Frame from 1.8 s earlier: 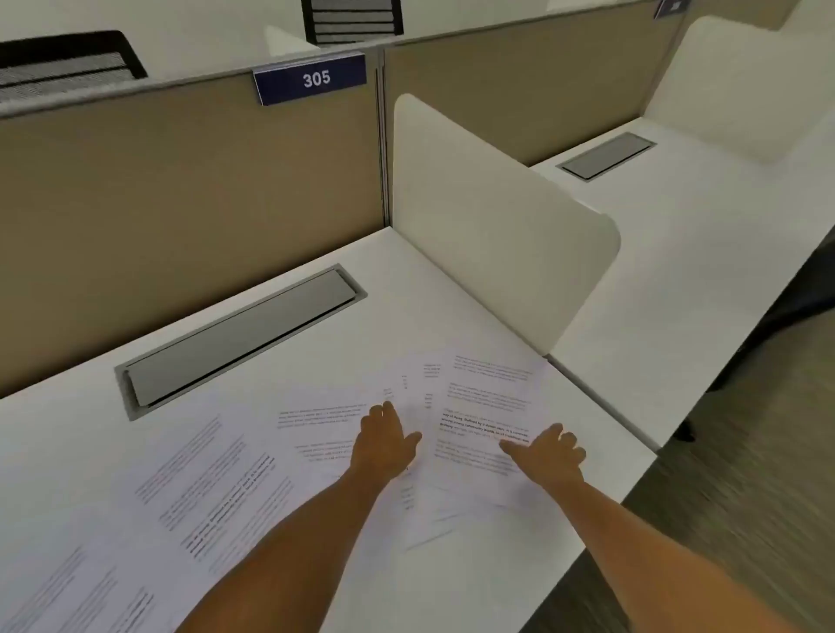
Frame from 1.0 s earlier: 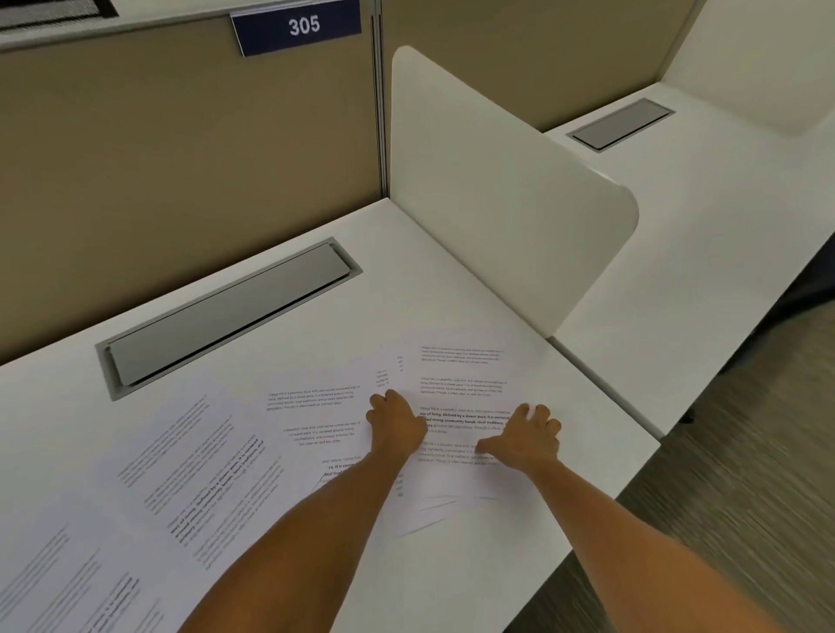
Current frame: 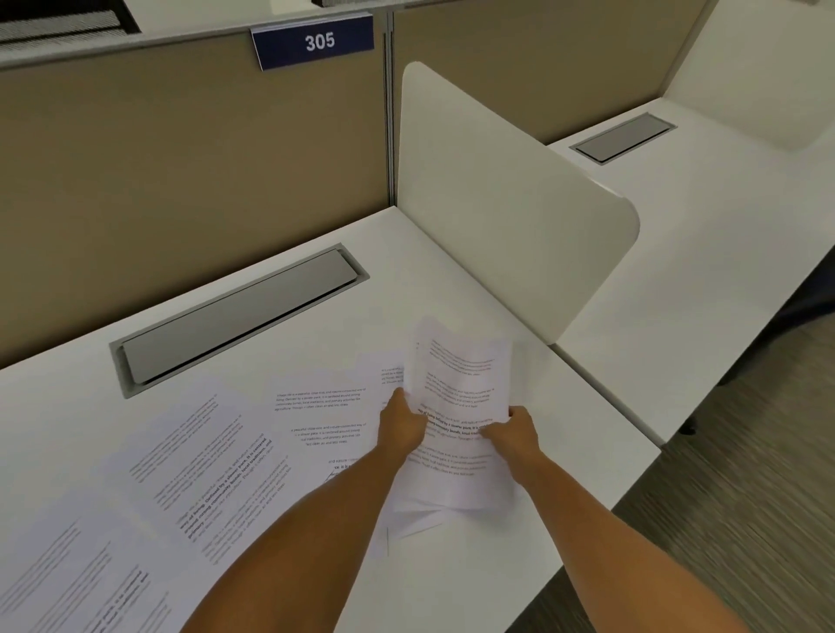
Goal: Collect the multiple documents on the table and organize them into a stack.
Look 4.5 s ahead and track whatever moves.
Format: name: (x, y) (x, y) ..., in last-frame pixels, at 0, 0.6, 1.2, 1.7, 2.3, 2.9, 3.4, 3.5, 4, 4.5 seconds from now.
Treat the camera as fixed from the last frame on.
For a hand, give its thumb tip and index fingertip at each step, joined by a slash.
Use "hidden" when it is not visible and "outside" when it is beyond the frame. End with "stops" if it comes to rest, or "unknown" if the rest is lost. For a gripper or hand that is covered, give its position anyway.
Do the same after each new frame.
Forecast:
stack of printed papers: (455, 420) (434, 417) (426, 423) (426, 426) (444, 405) (453, 398) (446, 411) (440, 412) (430, 414) (451, 405)
printed paper sheet: (329, 441) (329, 441) (329, 441) (329, 441) (330, 449) (330, 444) (332, 447) (329, 448) (314, 445) (273, 401)
printed paper sheet: (213, 476) (213, 476) (213, 476) (213, 476) (213, 476) (213, 476) (221, 447) (228, 439) stops
left hand: (423, 415)/(417, 401) (397, 410)/(387, 391) (398, 444)/(364, 405) (387, 448)/(359, 403) (389, 403)/(344, 396) (350, 390)/(304, 389) (326, 389)/(279, 389) (331, 391)/(287, 380) (318, 391)/(315, 366) (275, 342)/(267, 317)
right hand: (481, 433)/(491, 418) (472, 414)/(468, 402) (457, 418)/(479, 396) (454, 421)/(462, 406) (475, 408)/(475, 387) (487, 408)/(487, 384) (478, 419)/(478, 396) (472, 421)/(472, 399) (462, 424)/(463, 403) (481, 424)/(484, 402)

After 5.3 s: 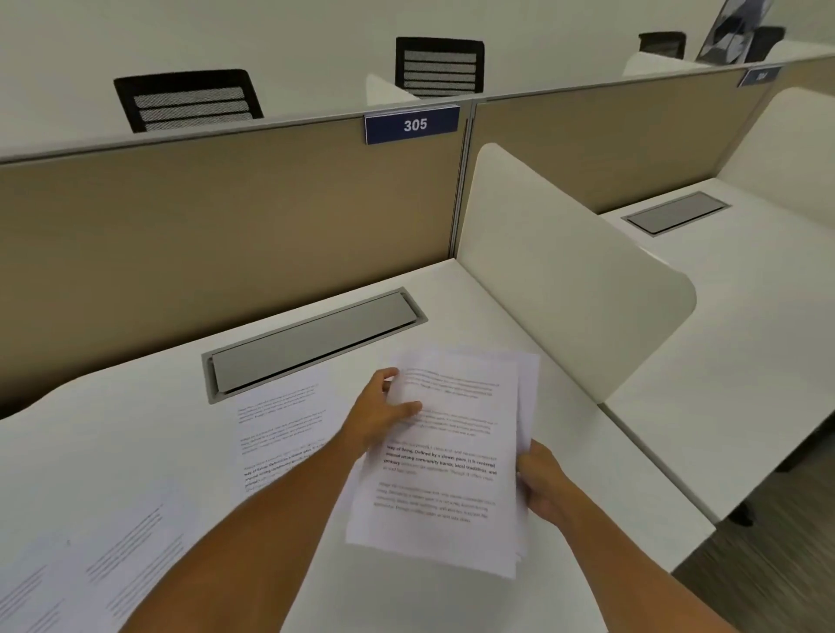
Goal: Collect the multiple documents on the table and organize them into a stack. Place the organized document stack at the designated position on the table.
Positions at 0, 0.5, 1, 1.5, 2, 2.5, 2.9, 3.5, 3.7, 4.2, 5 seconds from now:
stack of printed papers: (450, 457) (427, 489) (346, 473) (290, 473) (292, 467) (278, 462) (240, 495) (147, 615) (149, 620) (163, 611) (160, 616)
left hand: (424, 405)/(399, 371) (390, 445)/(363, 418) (297, 443)/(293, 435) (248, 455)/(239, 446) (271, 449)/(238, 441) (236, 460)/(237, 441) (194, 488)/(185, 472) outside/(65, 628) outside outside outside
right hand: (489, 456)/(487, 448) (488, 436)/(469, 455) (385, 453)/(380, 435) (327, 443)/(325, 443) (314, 448)/(325, 422) (308, 448)/(297, 429) (256, 463)/(263, 446) (164, 568)/(169, 551) (172, 563)/(184, 551) (181, 562)/(205, 520) (158, 575)/(191, 521)

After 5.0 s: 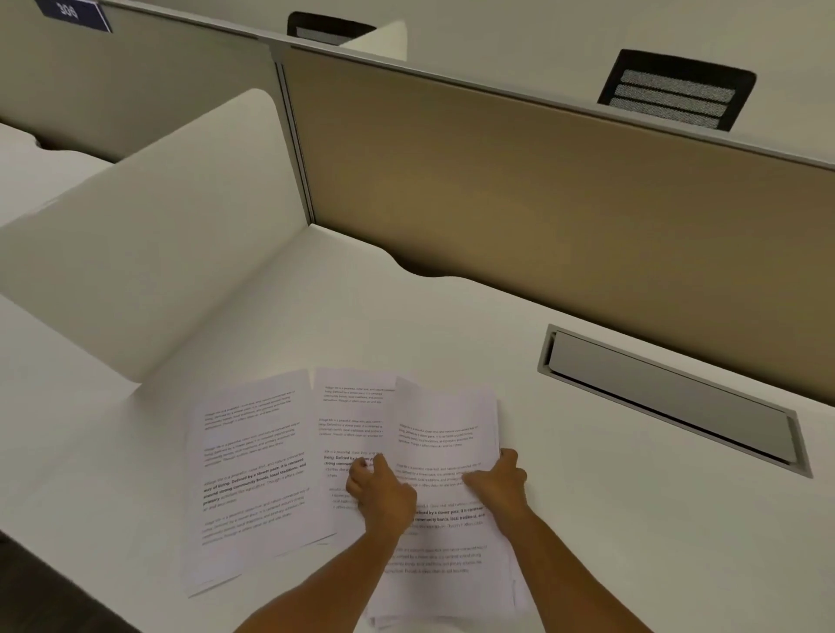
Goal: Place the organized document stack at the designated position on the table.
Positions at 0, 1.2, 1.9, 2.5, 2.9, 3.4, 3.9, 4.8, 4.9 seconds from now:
stack of printed papers: (444, 502) (424, 508) (442, 499) (418, 466) (383, 523) (356, 532) (260, 490) (258, 499) (257, 502)
left hand: (401, 486)/(380, 458) (406, 478)/(369, 443) (393, 434)/(385, 425) (353, 456)/(345, 438) (329, 492)/(333, 476) (292, 527)/(294, 505) (195, 482)/(187, 477) (202, 484)/(181, 483) (204, 493)/(193, 482)
right hand: (462, 477)/(492, 457) (456, 505)/(461, 481) (479, 508)/(483, 488) (459, 487)/(456, 466) (419, 509)/(422, 480) (396, 506)/(392, 487) (297, 455)/(294, 448) (289, 455)/(300, 441) (291, 463)/(288, 453)

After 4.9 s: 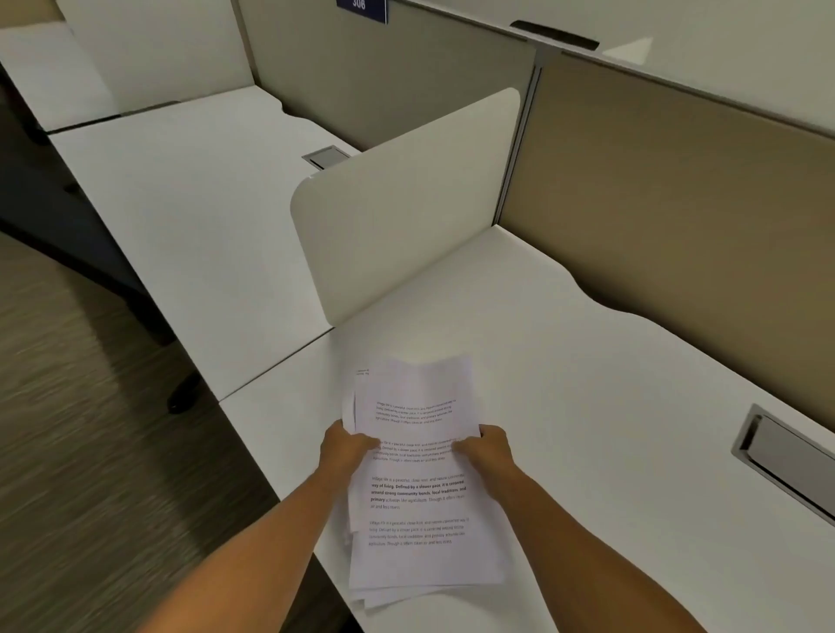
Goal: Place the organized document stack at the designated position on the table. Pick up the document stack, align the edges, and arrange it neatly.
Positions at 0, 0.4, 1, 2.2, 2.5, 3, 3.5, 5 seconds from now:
stack of printed papers: (417, 474) (466, 463) (729, 583) outside outside outside outside outside
left hand: (378, 446)/(365, 432) (416, 448)/(411, 429) (644, 542)/(638, 511) outside/(760, 588) outside/(729, 559) outside/(738, 576) (757, 624)/(748, 578) (802, 632)/(785, 610)
right hand: (457, 450)/(453, 439) (512, 451)/(513, 433) outside/(811, 613) outside outside outside outside outside

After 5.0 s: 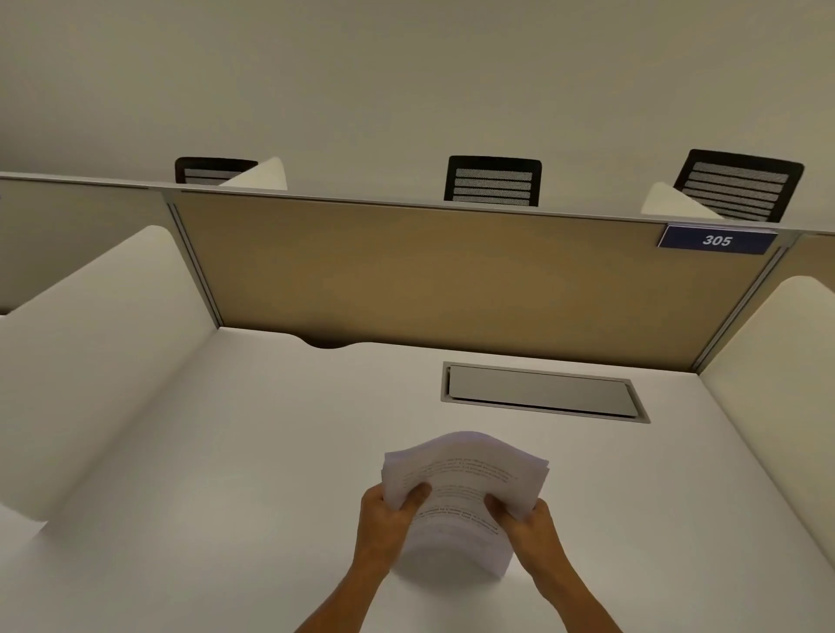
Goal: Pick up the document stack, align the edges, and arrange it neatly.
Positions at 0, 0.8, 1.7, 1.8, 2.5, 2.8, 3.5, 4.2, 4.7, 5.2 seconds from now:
stack of printed papers: (461, 502) (445, 514) (444, 480) (439, 485) (435, 506) (434, 502) (436, 501) (435, 507) (435, 506) (419, 490)
left hand: (428, 484)/(423, 478) (392, 510)/(391, 489) (386, 461)/(385, 459) (377, 463)/(379, 460) (375, 498)/(376, 482) (372, 492)/(374, 473) (371, 497)/(375, 481) (363, 515)/(366, 503) (363, 517)/(367, 504) (354, 456)/(363, 451)
right hand: (487, 497)/(481, 486) (486, 511)/(485, 508) (516, 459)/(520, 460) (518, 466)/(518, 461) (501, 506)/(496, 493) (500, 505)/(492, 494) (506, 507)/(497, 500) (504, 521)/(498, 513) (503, 529)/(499, 524) (504, 497)/(502, 482)

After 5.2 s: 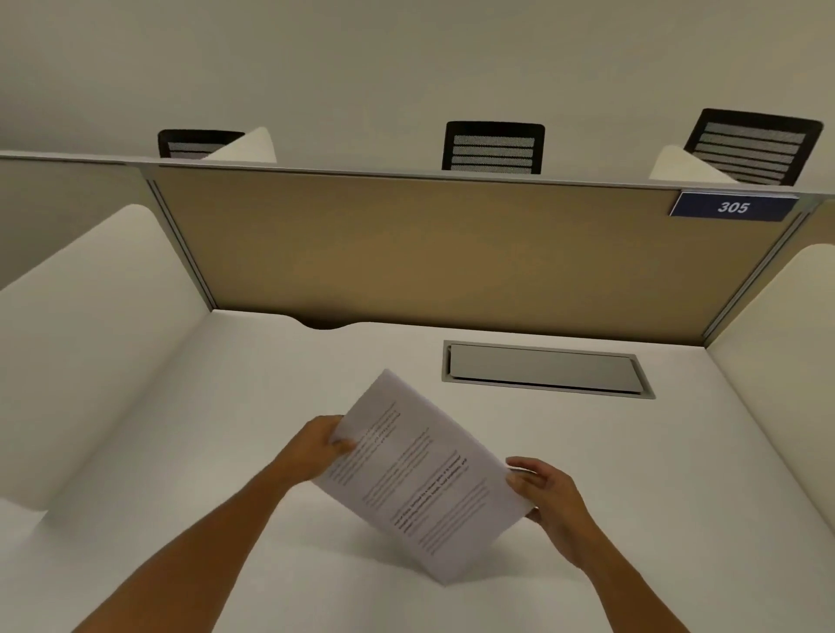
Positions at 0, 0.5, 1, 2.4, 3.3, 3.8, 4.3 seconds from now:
stack of printed papers: (420, 476) (394, 489) (407, 487) (391, 486) (200, 394) (201, 372) (212, 362)
left hand: (353, 443)/(362, 438) (368, 430)/(371, 428) (361, 457)/(363, 444) (336, 478)/(342, 475) (154, 383)/(161, 376) (168, 355)/(174, 352) (180, 349)/(184, 346)
right hand: (508, 482)/(505, 467) (441, 468)/(432, 463) (465, 468)/(449, 466) (441, 491)/(435, 487) (243, 393)/(241, 401) (230, 375)/(234, 378) (241, 364)/(242, 366)

